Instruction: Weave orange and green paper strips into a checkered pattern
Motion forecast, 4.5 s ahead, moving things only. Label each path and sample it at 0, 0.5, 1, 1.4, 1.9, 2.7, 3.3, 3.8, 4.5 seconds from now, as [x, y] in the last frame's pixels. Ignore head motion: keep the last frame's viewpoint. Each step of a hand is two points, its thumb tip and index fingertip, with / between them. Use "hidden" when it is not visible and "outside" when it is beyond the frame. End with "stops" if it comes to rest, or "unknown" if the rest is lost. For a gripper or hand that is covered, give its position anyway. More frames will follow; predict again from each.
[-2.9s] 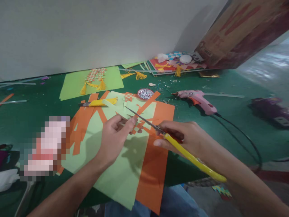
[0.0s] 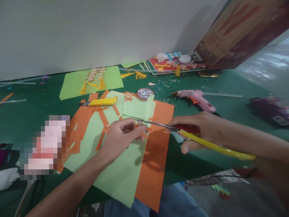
scissors with red and yellow handles: [178, 130] [178, 131] [187, 123] [181, 135] [164, 140] stops
small woven checkered paper piece: [141, 127] [141, 127] [141, 127] [128, 114] [116, 110] [128, 99] stops
short orange paper offcut: hidden hidden hidden [146, 120] [146, 120] [146, 120] [146, 120] [116, 148] [116, 161]
bunch of green paper offcuts: hidden hidden [136, 117] [136, 117] [136, 117] [136, 117] [136, 117] [110, 135] [106, 140]
left hand: [147, 126]/[144, 133] [147, 126]/[141, 135] [142, 120]/[142, 128] [124, 107]/[128, 112] [122, 108]/[120, 109] [145, 129]/[150, 121] [111, 150]/[116, 134] [98, 159]/[102, 142] [102, 151]/[106, 138]
right hand: [176, 151]/[168, 134] [176, 150]/[167, 136] [185, 149]/[173, 127] [178, 142]/[175, 133] [176, 136]/[160, 134] [159, 145]/[151, 135] [153, 138]/[143, 123] [117, 152]/[113, 132] [123, 140]/[118, 140]

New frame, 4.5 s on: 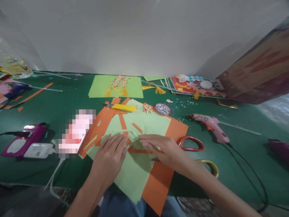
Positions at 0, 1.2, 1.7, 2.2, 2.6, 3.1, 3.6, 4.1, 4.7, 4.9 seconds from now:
short orange paper offcut: [137, 127] [137, 127] [138, 127] [139, 128] [138, 127] [135, 130] [133, 134] [137, 132] stops
short orange paper offcut: [139, 151] [139, 151] [139, 151] [139, 151] [139, 151] [139, 151] [139, 151] [147, 161] [137, 181] [132, 182]
bunch of green paper offcuts: [131, 139] [128, 138] [126, 145] [126, 142] [126, 147] [131, 154] [135, 156] hidden hidden hidden
left hand: [126, 147]/[129, 138] [131, 159]/[137, 154] [126, 133]/[130, 135] [121, 135]/[125, 133] [110, 135]/[111, 137] [129, 153]/[135, 145] [132, 160]/[135, 152] [142, 169]/[147, 160] [136, 167]/[135, 161] [126, 168]/[127, 169]
right hand: [144, 143]/[138, 142] [147, 146]/[140, 140] [151, 135]/[146, 138] [146, 133]/[145, 136] [146, 131]/[144, 134] [143, 137]/[143, 139] [141, 141]/[140, 143] [144, 138]/[143, 139] stops

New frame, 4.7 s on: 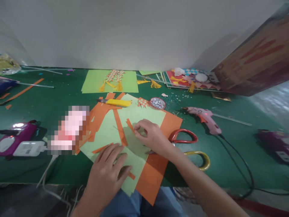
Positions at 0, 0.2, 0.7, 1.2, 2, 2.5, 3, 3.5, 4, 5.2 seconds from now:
yellow utility knife: [116, 102] [116, 102] [116, 102] [116, 102] [116, 102] [116, 102] [116, 102] [116, 102] [116, 102] [116, 93]
short orange paper offcut: [131, 126] [130, 126] [129, 128] [124, 140] [102, 173] [101, 158] [98, 159] [95, 159] hidden hidden
short orange paper offcut: [130, 175] [125, 176] [113, 187] [103, 194] [103, 194] [103, 194] [103, 194] [103, 194] hidden hidden
bunch of green paper offcuts: hidden hidden [108, 187] [108, 183] [104, 187] [91, 185] [91, 185] [91, 185] hidden hidden
left hand: [128, 162]/[127, 155] [118, 162]/[120, 164] [115, 157]/[115, 163] [122, 135]/[119, 144] [95, 174]/[101, 180] [95, 153]/[103, 149] [85, 140]/[89, 140] [85, 141]/[86, 134] [105, 137]/[109, 134] [123, 120]/[122, 116]
right hand: [137, 132]/[137, 133] [137, 132]/[137, 134] [136, 133]/[136, 136] [126, 141]/[128, 147] [131, 130]/[128, 132] [118, 111]/[114, 114] [116, 112]/[114, 113] [106, 146]/[104, 148] outside [121, 97]/[123, 93]

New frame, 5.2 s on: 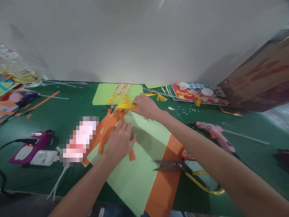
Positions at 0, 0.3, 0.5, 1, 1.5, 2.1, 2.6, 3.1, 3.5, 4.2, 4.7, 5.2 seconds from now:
long orange paper strip: [128, 140] [125, 136] [125, 123] [136, 133] [144, 142] [152, 159] [148, 145] [147, 146] [145, 143] [149, 142] stops
left hand: [132, 133]/[131, 129] [126, 134]/[132, 128] [123, 134]/[131, 128] [136, 127]/[133, 121] [150, 133]/[141, 131] [163, 158]/[160, 148] [158, 131]/[155, 139] [162, 140]/[158, 140] [162, 136]/[158, 141] [158, 132]/[154, 141] [161, 133]/[157, 142] [157, 132]/[153, 142]
right hand: [131, 110]/[132, 106] [130, 105]/[133, 105] [130, 105]/[131, 102] [141, 123]/[148, 135] [143, 126]/[156, 139] [164, 123]/[159, 128] [160, 128]/[151, 122] [157, 131]/[155, 134] [157, 132]/[157, 135] [158, 130]/[158, 134] [157, 132]/[162, 137] [157, 134]/[160, 136]

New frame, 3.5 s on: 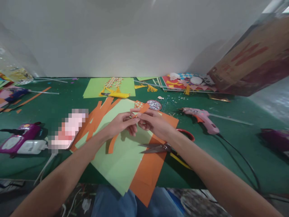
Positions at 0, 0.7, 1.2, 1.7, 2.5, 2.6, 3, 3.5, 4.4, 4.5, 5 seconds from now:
long orange paper strip: [126, 125] [129, 125] [129, 124] [129, 123] [125, 132] [125, 132] [125, 132] [125, 132] [124, 136] [124, 136] [129, 132]
left hand: [141, 119]/[139, 124] [138, 116]/[135, 124] [140, 115]/[138, 125] [138, 116]/[134, 125] [143, 122]/[141, 128] [143, 123]/[141, 128] [144, 121]/[139, 129] stops
right hand: [135, 114]/[138, 119] [137, 112]/[138, 117] [135, 114]/[143, 120] [136, 116]/[141, 119] [135, 114]/[144, 121] [135, 115]/[143, 122] [137, 113]/[145, 121] [136, 113]/[136, 116] [136, 113]/[138, 117] [137, 112]/[138, 117] [141, 107]/[143, 113]

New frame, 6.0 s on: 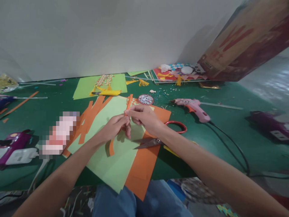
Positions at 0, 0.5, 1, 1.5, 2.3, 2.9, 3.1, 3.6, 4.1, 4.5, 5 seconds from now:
long orange paper strip: [123, 124] [125, 121] [125, 120] [126, 118] [127, 115] [129, 113] [128, 110] [130, 107] [132, 104] [132, 101] [132, 99]

